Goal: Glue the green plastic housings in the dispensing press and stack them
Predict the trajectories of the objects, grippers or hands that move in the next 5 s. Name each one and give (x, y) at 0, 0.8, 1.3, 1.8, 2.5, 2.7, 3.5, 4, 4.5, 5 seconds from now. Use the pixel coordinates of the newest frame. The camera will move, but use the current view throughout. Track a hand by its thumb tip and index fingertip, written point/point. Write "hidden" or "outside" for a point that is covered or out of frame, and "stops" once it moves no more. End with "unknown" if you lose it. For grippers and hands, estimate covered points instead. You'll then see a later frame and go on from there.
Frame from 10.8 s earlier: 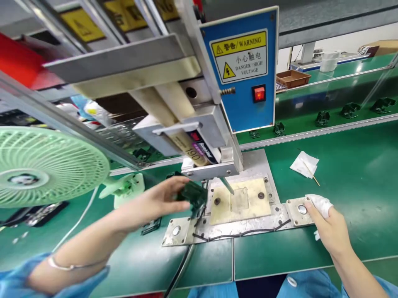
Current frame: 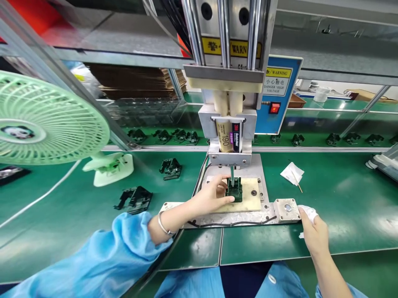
left hand: (235, 201)/(232, 180) (174, 202)/(175, 200) (176, 203)/(176, 200) (137, 210)/(151, 207) (127, 211)/(150, 210) (131, 209)/(155, 208) (139, 208)/(157, 207) (144, 206)/(156, 207) (174, 205)/(174, 201) (161, 213)/(166, 209)
right hand: (299, 209)/(296, 210) (289, 204)/(294, 213) stops

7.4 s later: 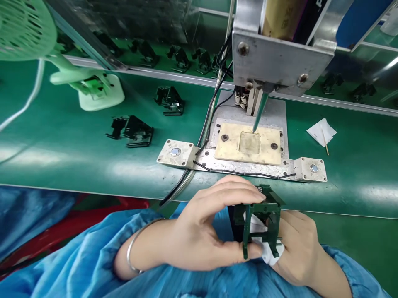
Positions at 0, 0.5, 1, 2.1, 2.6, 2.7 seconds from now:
green plastic housing: (256, 222) (258, 232) (257, 228) (264, 252) (253, 238) (249, 232)
white wiping cloth: (266, 243) (279, 246) (285, 248) hidden (291, 281) (293, 279)
left hand: (262, 259)/(270, 202) (263, 273)/(269, 205) (257, 267)/(261, 198) outside/(267, 218) (246, 287)/(259, 204) (243, 270)/(255, 201)
right hand: (267, 234)/(269, 253) (264, 241)/(261, 246) (266, 256)/(265, 244) unknown

